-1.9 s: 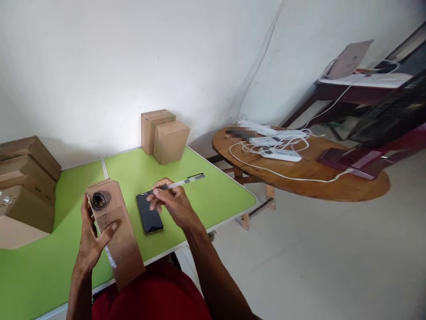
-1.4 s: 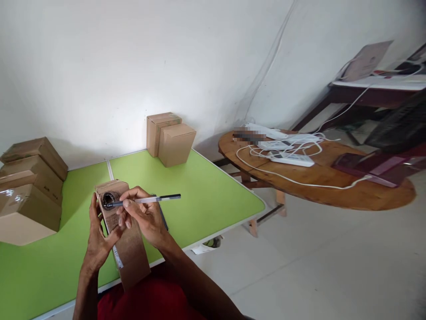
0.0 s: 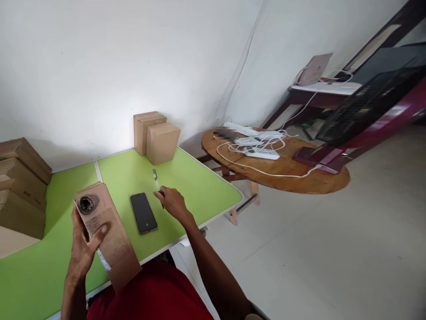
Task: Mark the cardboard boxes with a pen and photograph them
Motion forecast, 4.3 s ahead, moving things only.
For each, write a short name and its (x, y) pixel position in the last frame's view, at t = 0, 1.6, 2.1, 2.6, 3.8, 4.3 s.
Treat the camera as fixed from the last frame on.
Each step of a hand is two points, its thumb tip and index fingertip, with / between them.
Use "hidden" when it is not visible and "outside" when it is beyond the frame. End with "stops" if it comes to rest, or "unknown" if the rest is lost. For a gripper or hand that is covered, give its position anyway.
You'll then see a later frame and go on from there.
black and silver pen: (157, 182) (160, 200) stops
smartphone: (143, 212) (133, 217) (86, 228) (114, 216) (138, 213) (148, 194)
narrow cardboard box with white label: (107, 236) (93, 223) hidden hidden (91, 227) (102, 206)
left hand: (108, 220)/(82, 197) (96, 216)/(73, 194) unknown
right hand: (157, 191)/(159, 198) (139, 233)/(130, 219) (91, 260)/(86, 226) (114, 238)/(104, 215) (137, 218)/(134, 207) (112, 220)/(116, 189)

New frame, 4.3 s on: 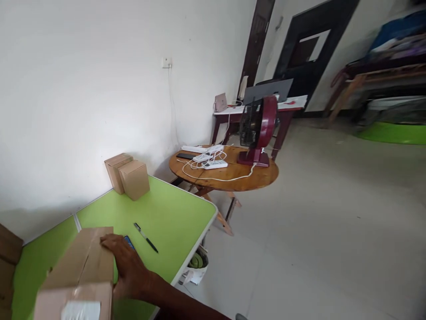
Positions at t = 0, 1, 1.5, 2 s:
narrow cardboard box with white label: (80, 276) (144, 182) (147, 187) (147, 187)
taped cardboard box with torn corner: (5, 298) (5, 298) (5, 298) outside
right hand: (97, 291)/(97, 247) (146, 211)/(147, 195) (151, 216)/(157, 206) (74, 300)/(76, 300)

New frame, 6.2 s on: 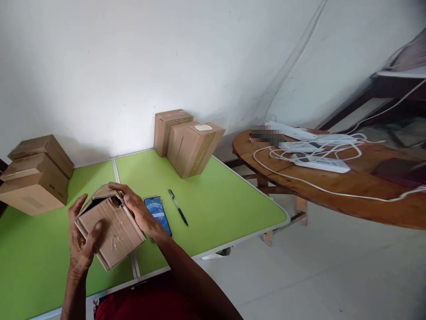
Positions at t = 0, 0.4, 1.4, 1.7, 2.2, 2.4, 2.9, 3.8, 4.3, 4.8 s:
black and silver pen: (178, 207) (178, 207) (178, 207) (178, 207) (175, 200) (177, 192) (146, 201) (142, 209) (170, 184) (177, 196)
left hand: (102, 219)/(87, 196) (108, 203)/(101, 191) (111, 198)/(103, 199) (109, 197)/(102, 197) (104, 198)/(101, 195) (103, 198)/(101, 195) (97, 202)/(102, 195) (95, 204)/(101, 196) (105, 203)/(101, 195) (105, 201)/(101, 193)

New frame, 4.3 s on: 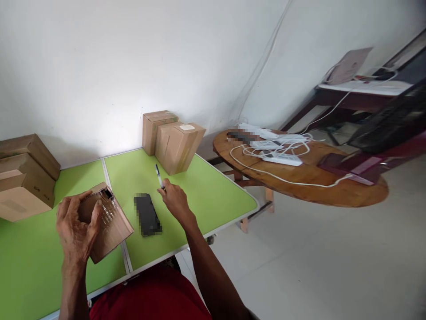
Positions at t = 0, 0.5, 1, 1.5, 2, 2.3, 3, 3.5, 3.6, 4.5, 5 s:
black and silver pen: (160, 180) (163, 189) (169, 199) stops
smartphone: (147, 214) (147, 214) (143, 212) (160, 215) (111, 222) (114, 227) (154, 204) (150, 212) (151, 212) stops
taped cardboard box with torn corner: (104, 223) (106, 222) (105, 223) (104, 224) (96, 246) (98, 249) (106, 225) (107, 225) (107, 224) (94, 222) (186, 177)
left hand: (97, 201)/(92, 194) (96, 199)/(92, 192) (96, 199)/(91, 193) (96, 200)/(91, 194) (93, 208)/(89, 207) (92, 209)/(90, 210) (93, 203)/(91, 195) stops
right hand: (161, 190)/(160, 189) (156, 206)/(161, 201) (141, 222)/(146, 217) (161, 219)/(154, 212) (117, 254)/(101, 210) (120, 258)/(103, 213) (154, 201)/(152, 204) (151, 211)/(154, 210) (152, 212)/(155, 212) (115, 208)/(95, 213) (198, 178)/(214, 165)

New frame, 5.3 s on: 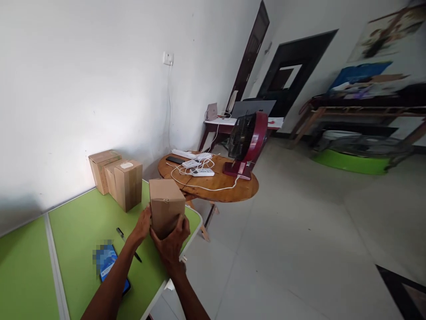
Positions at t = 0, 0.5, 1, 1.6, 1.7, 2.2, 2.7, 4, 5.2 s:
taped cardboard box with torn corner: (166, 206) (144, 196) (151, 199) stops
left hand: (150, 203)/(156, 204) (141, 208)/(130, 203) (120, 235)/(112, 227) outside outside outside outside unknown
right hand: (154, 225)/(180, 214) (146, 221)/(152, 209) (147, 229)/(158, 219) outside outside unknown

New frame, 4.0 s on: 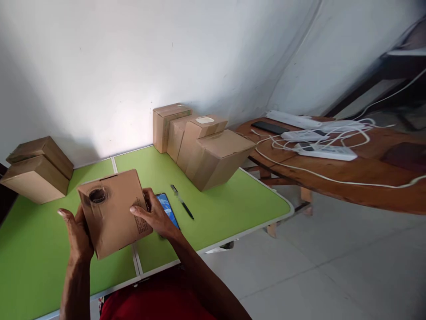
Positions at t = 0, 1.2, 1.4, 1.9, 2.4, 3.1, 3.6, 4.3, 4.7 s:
black and silver pen: (182, 202) (182, 202) (182, 202) (182, 202) (175, 193) (136, 205) (131, 210) (135, 197) (171, 177)
flat square cardboard box with hole: (116, 213) (127, 218) (127, 218) (125, 219) (126, 221) stops
right hand: (129, 207)/(134, 195) (120, 202)/(149, 179) (119, 203)/(148, 180) (116, 205)/(143, 179) (180, 201)/(184, 201) (118, 205)/(120, 204) (110, 214)/(112, 212) (118, 197)/(121, 198) (152, 179)/(149, 184)

